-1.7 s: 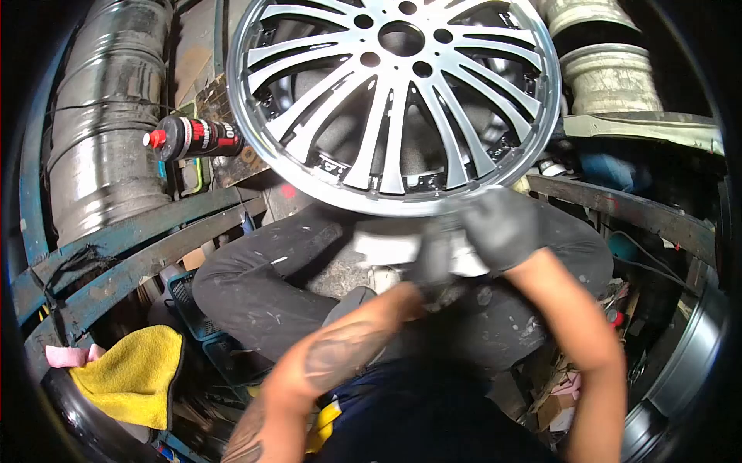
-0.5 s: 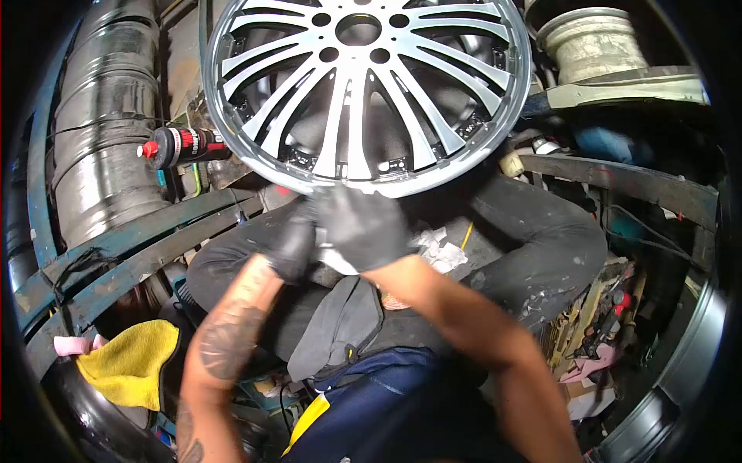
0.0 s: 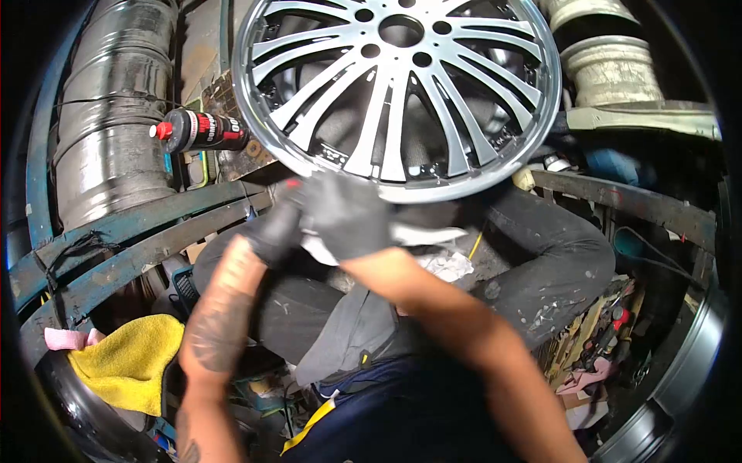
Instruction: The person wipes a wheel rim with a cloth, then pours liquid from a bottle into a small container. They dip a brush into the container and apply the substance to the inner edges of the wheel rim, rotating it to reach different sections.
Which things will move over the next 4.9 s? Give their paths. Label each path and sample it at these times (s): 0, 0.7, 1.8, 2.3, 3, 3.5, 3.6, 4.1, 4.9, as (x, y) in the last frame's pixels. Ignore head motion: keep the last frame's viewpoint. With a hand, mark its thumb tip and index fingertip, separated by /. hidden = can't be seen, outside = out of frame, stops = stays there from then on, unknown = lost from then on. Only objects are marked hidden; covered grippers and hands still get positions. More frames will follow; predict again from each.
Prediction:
smudged white cloth: (319, 247) (299, 230) (450, 241) (317, 231) (416, 248) (284, 226) (367, 251) (432, 261) (366, 265)
left hand: (321, 184)/(340, 196) (312, 185)/(331, 196) (444, 194)/(463, 198) (313, 176)/(341, 184) (417, 203)/(433, 219) (282, 156)/(299, 164) (349, 188)/(366, 187) (398, 209)/(415, 207) (349, 214)/(367, 210)
right hand: (322, 199)/(324, 199) (299, 190)/(303, 184) (455, 206)/(450, 196) (324, 194)/(325, 188) (421, 211)/(408, 193) (288, 169)/(292, 165) (372, 213)/(372, 199) (427, 216)/(427, 204) (375, 217)/(373, 207)

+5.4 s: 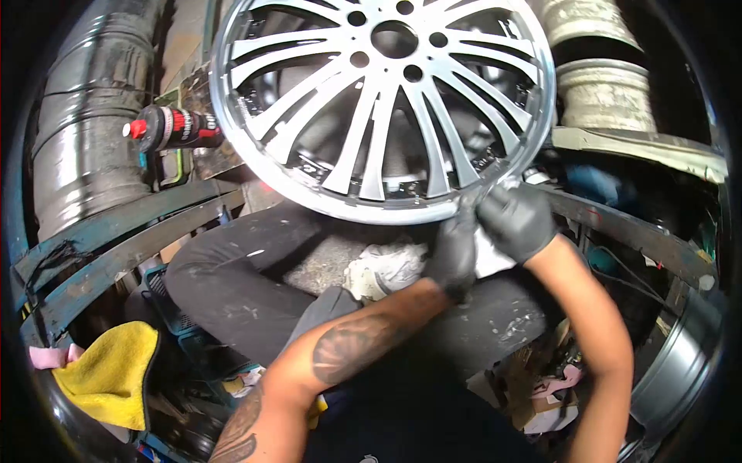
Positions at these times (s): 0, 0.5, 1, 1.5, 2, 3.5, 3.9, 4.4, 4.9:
smudged white cloth: (490, 252) (373, 271) (248, 225) (455, 258) (444, 315) (557, 352) (507, 378) hidden hidden
left hand: (465, 202)/(488, 209) (376, 225)/(398, 230) (267, 175)/(287, 186) (440, 216)/(444, 207) (450, 267)/(465, 257) (379, 249)/(377, 246) (384, 260)/(378, 250) (371, 229)/(379, 208) (378, 247)/(374, 231)
right hand: (482, 213)/(475, 202) (387, 239)/(376, 218) (255, 184)/(251, 175) (469, 232)/(467, 223) (470, 312)/(476, 296) (556, 354)/(567, 342) (530, 385)/(540, 384) (486, 349)/(489, 345) (540, 335)/(545, 323)

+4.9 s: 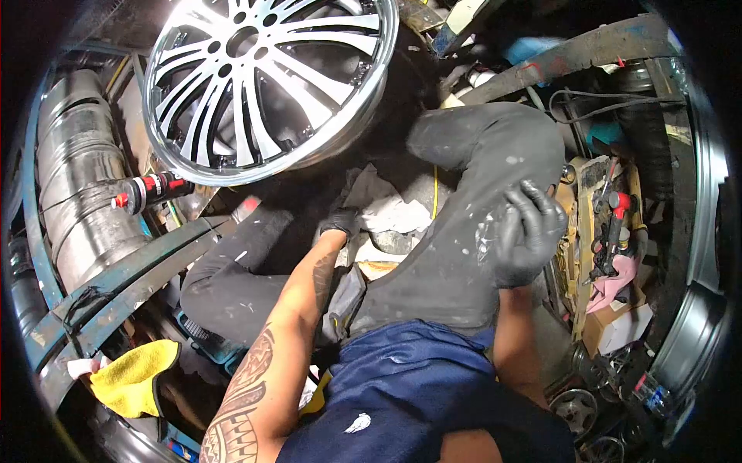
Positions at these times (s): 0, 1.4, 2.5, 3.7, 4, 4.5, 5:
white wiping cloth: (392, 211) (353, 273) (301, 243) (327, 261) (334, 297) (381, 161) (396, 107)
left hand: (363, 214)/(356, 202) (307, 256)/(302, 257) (310, 256)/(319, 242) (318, 214)/(352, 209) (329, 237)/(363, 224) (375, 150)/(389, 152) (375, 93)/(395, 91)
right hand: (518, 212)/(514, 194) (371, 341)/(362, 338) (363, 189)/(376, 179) (359, 330)/(342, 311) (348, 257)/(343, 228) (375, 123)/(383, 100) (376, 56)/(387, 79)

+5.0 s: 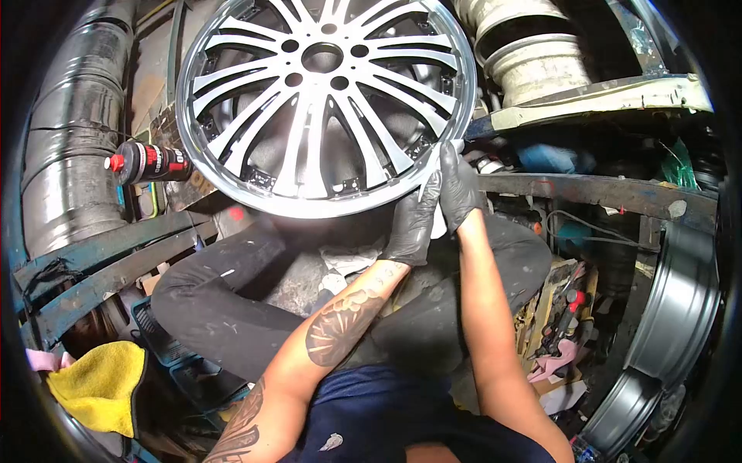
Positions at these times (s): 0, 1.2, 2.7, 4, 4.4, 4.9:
white wiping cloth: (438, 191) (279, 232) (220, 208) (313, 226) (164, 122) (466, 149)
left hand: (434, 177)/(443, 176) (282, 271)/(268, 252) (283, 278)/(273, 266) (291, 282)/(286, 275) (286, 264)/(278, 243) (292, 285)/(287, 277)
right hand: (447, 143)/(435, 158) (317, 193)/(288, 211) (260, 203)/(263, 191) (338, 185)/(308, 201) (188, 132)/(192, 135) (463, 100)/(451, 123)

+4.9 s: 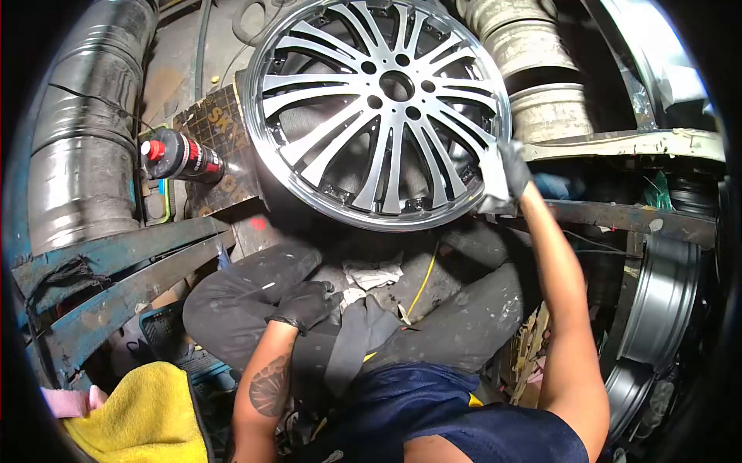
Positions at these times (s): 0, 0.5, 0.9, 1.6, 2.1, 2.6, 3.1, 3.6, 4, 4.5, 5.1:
white wiping cloth: (496, 179) (397, 242) (223, 121) (498, 120) (265, 60) (332, 4) (478, 222) (230, 121) (449, 227) outside (424, 1)
left hand: (342, 296)/(329, 289) (341, 293)/(330, 284) (335, 272)/(323, 263) (384, 314)/(373, 304) (378, 296)/(371, 291) (381, 307)/(369, 303) (383, 330)/(372, 320) (374, 308)/(384, 290) (389, 333)/(378, 323) (400, 323)/(388, 319) (401, 314)/(387, 313)
right hand: (498, 139)/(484, 156) (434, 203)/(403, 215) (262, 118)/(228, 149) (502, 87)/(500, 93) (235, 73)/(249, 67) outside/(311, 8) (487, 181)/(469, 188) (252, 119)/(251, 130) (444, 213)/(441, 202) outside outside/(412, 2)

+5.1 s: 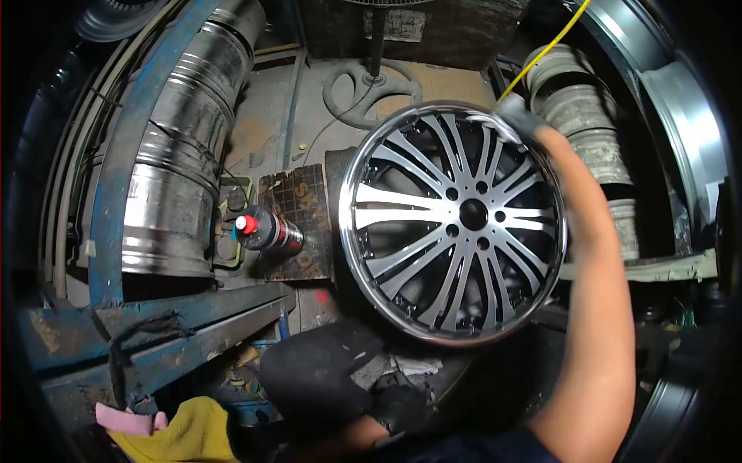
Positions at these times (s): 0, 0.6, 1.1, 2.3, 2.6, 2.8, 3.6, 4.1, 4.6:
white wiping cloth: (506, 118) (402, 405) (560, 403) hidden hidden hidden hidden hidden hidden
air tool with yellow hose: hidden hidden hidden (435, 368) hidden hidden hidden (460, 441) hidden
left hand: (434, 409)/(422, 404) (425, 415)/(419, 402) (445, 418)/(434, 403) (441, 356)/(429, 353) (455, 388)/(437, 389) (445, 408)/(440, 396) (425, 383)/(422, 384) (437, 386)/(434, 386) outside
right hand: (493, 113)/(494, 116) (415, 409)/(421, 395) (565, 408)/(567, 400) (504, 394)/(508, 390) (494, 394)/(497, 389) (482, 393)/(484, 389) (480, 392)/(487, 385) (470, 422)/(468, 419) (572, 442)/(590, 427)

